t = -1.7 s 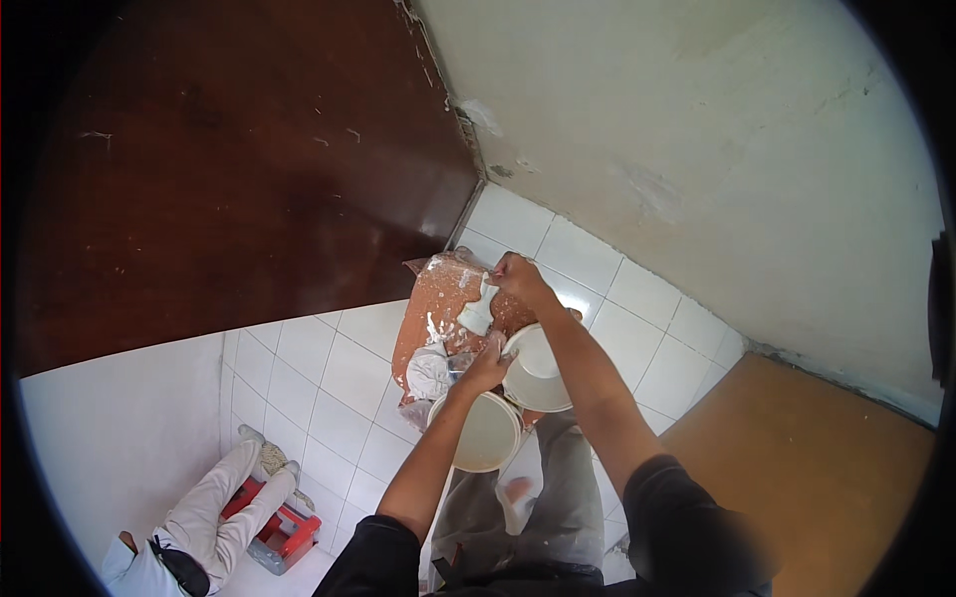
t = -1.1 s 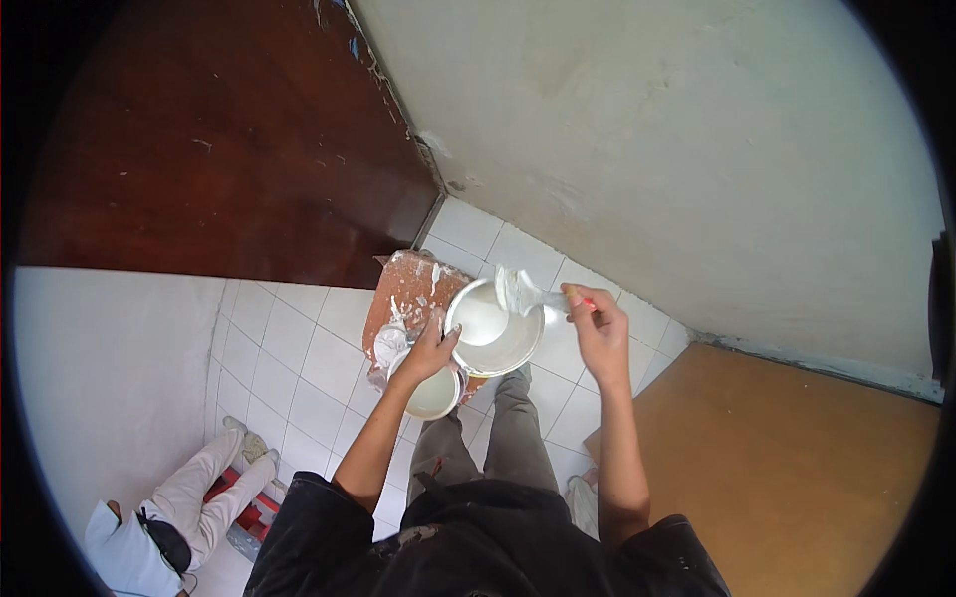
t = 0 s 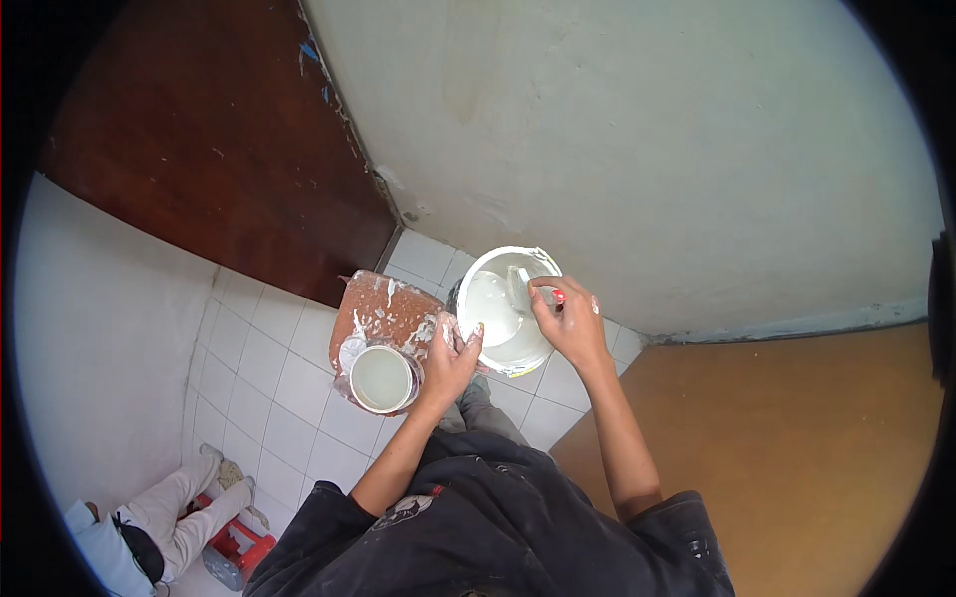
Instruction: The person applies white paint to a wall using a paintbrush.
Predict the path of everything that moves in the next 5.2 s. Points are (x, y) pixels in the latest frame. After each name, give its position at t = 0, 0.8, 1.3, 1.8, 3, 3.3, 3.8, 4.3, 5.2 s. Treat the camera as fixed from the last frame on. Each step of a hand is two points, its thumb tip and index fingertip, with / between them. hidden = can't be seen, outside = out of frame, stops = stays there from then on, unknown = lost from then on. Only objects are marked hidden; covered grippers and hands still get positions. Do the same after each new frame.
white paint bucket with handle: (508, 310) (546, 309) (605, 295) (629, 291) (586, 250) (583, 251) (575, 252) stops
paintbrush with red-tipped handle: (533, 294) (565, 300) (654, 297) (692, 300) (837, 105) (741, 165) (758, 156) (820, 99) (746, 175)
left hand: (480, 330)/(469, 325) (529, 320)/(510, 318) (582, 305)/(563, 309) (608, 298)/(591, 297) (556, 253)/(541, 253) (554, 253)/(535, 255) (545, 255)/(529, 255) stops
right hand: (534, 294)/(536, 285) (566, 302)/(577, 296) (653, 297)/(662, 294) (694, 292)/(693, 284) (838, 109)/(843, 83) (743, 184)/(748, 143) (754, 174)/(760, 137) (820, 116)/(829, 80) (747, 186)/(752, 157)

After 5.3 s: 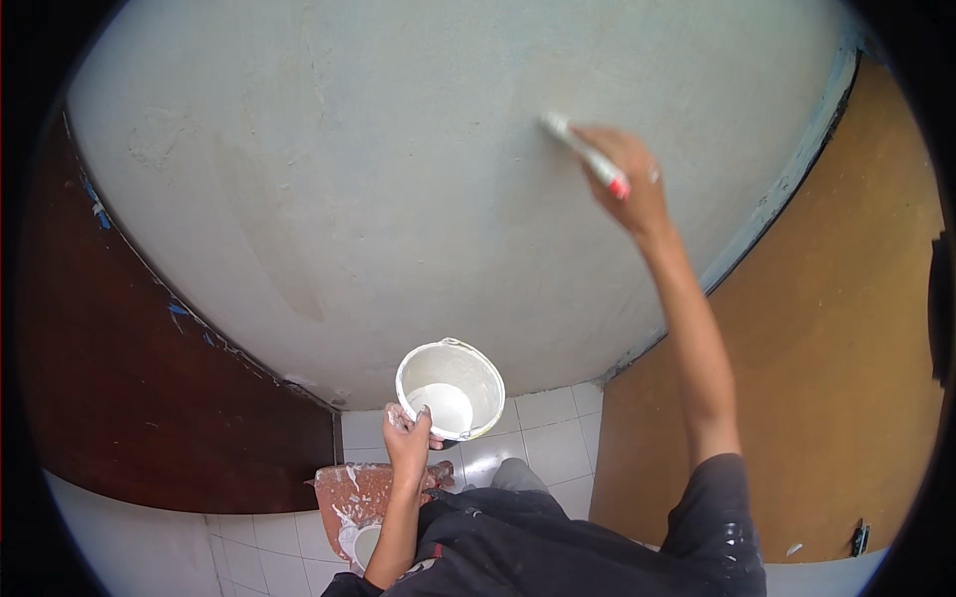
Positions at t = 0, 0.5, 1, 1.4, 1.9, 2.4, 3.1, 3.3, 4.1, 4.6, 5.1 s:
paintbrush with red-tipped handle: (584, 152) (571, 213) (563, 252) (610, 152) (636, 118) (616, 161) (630, 117) (575, 239) (599, 223) (555, 279) (530, 285)
right hand: (585, 162)/(574, 129) (585, 220)/(569, 192) (575, 256)/(559, 225) (617, 158)/(605, 127) (628, 131)/(624, 98) (614, 165)/(606, 139) (627, 120)/(624, 87) (586, 251)/(571, 222) (602, 231)/(593, 203) (563, 289)/(551, 264) (541, 287)/(526, 263)

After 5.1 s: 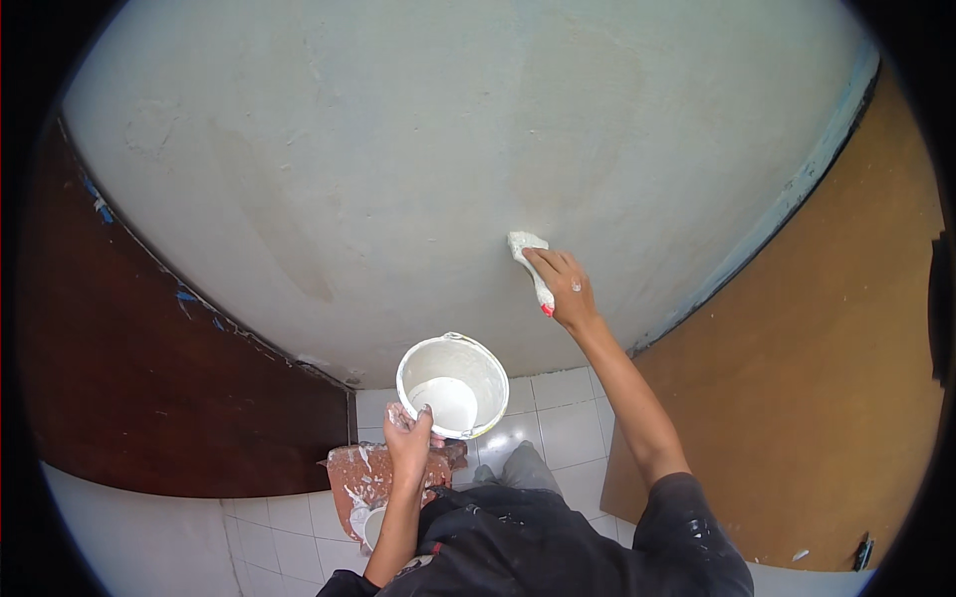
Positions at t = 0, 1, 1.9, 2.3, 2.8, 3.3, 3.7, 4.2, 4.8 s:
paintbrush with red-tipped handle: (533, 269) (558, 101) (516, 145) (515, 249) (530, 210) (549, 195) (553, 226) (551, 255) (557, 253)
right hand: (546, 271)/(529, 245) (573, 121)/(554, 74) (531, 162)/(508, 122) (528, 260)/(509, 230) (540, 221)/(524, 187) (558, 203)/(546, 167) (563, 236)/(547, 204) (557, 263)/(542, 238) (565, 262)/(548, 238)

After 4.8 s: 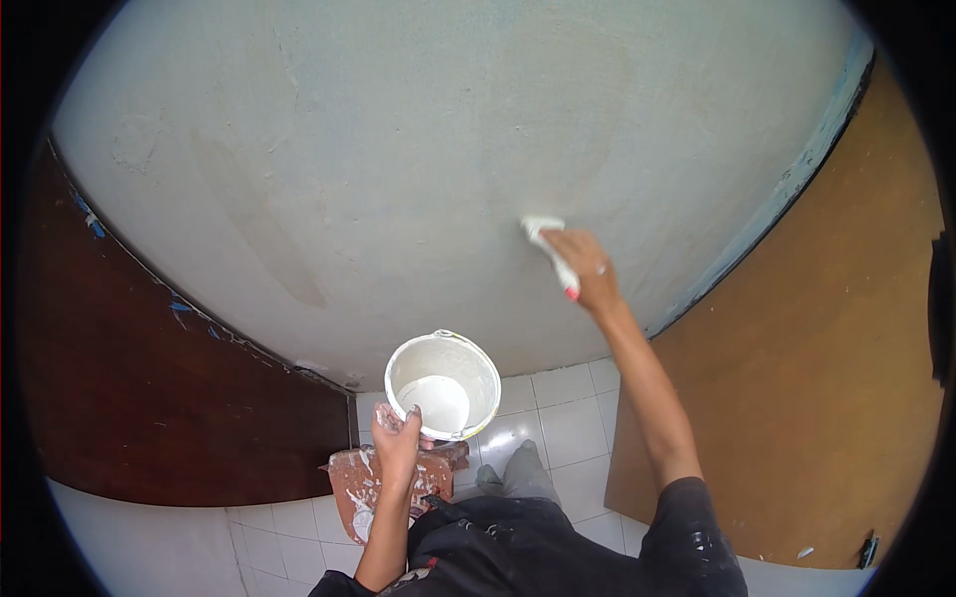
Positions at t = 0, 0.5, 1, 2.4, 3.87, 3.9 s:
white paint bucket with handle: (442, 387) (444, 385) (456, 378) (425, 366) stops
paintbrush with red-tipped handle: (553, 252) (555, 257) (568, 180) (519, 193) (492, 325) (492, 331)
left hand: (417, 409)/(405, 410) (419, 407)/(407, 405) (430, 401)/(421, 403) (400, 390)/(388, 395) (410, 390)/(392, 394) (415, 392)/(395, 396)
right hand: (561, 261)/(543, 237) (562, 263)/(549, 240) (583, 180)/(563, 149) (531, 199)/(504, 164) (474, 318)/(477, 301) (470, 332)/(472, 313)

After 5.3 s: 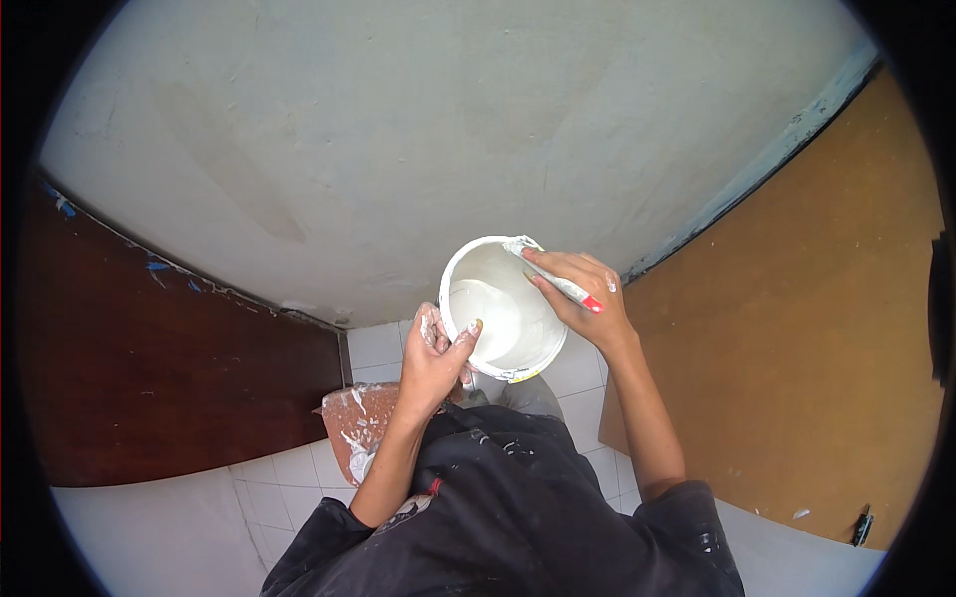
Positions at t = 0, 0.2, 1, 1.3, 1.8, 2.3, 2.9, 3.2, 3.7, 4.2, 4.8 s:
white paint bucket with handle: (503, 307) (516, 302) (519, 288) (515, 294) (509, 276) (505, 279) (502, 277) (498, 278) stops
paintbrush with red-tipped handle: (551, 276) (589, 256) (612, 141) (681, 13) (680, 34) (651, 96) (616, 157) (662, 84) (657, 82) (636, 117) (655, 114)
left hand: (475, 328)/(451, 330) (486, 319)/(461, 326) (494, 310)/(474, 321) (489, 314)/(471, 324) (483, 298)/(461, 309) (477, 296)/(456, 304) (475, 296)/(457, 301) stops
right hand: (537, 276)/(530, 253) (569, 252)/(575, 227) (623, 148)/(608, 120) (682, 16)/outside (674, 37)/(666, 8) (654, 101)/(643, 73) (624, 167)/(610, 138) (664, 88)/(657, 57) (656, 86)/(651, 50) (634, 124)/(623, 95) (654, 117)/(650, 89)

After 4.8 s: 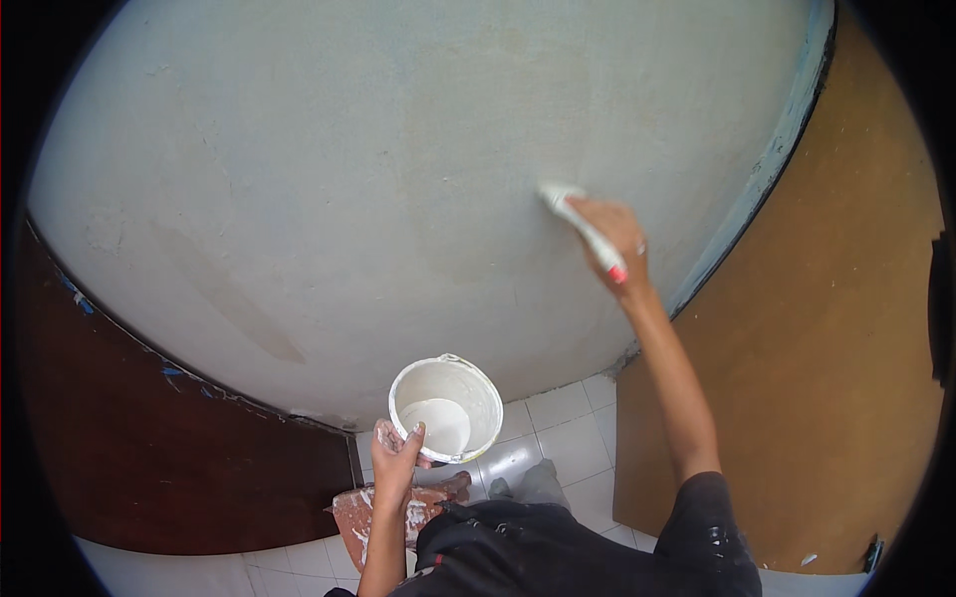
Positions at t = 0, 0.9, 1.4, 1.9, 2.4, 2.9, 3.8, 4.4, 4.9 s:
paintbrush with red-tipped handle: (583, 227) (575, 250) (600, 193) (610, 103) (581, 218) (557, 284) (602, 211) (602, 220) (623, 152)
right hand: (584, 228)/(572, 202) (585, 245)/(568, 222) (604, 194)/(587, 168) (604, 104)/(585, 72) (581, 221)/(568, 194) (563, 288)/(549, 271) (606, 213)/(592, 186) (607, 223)/(595, 200) (621, 157)/(608, 128)

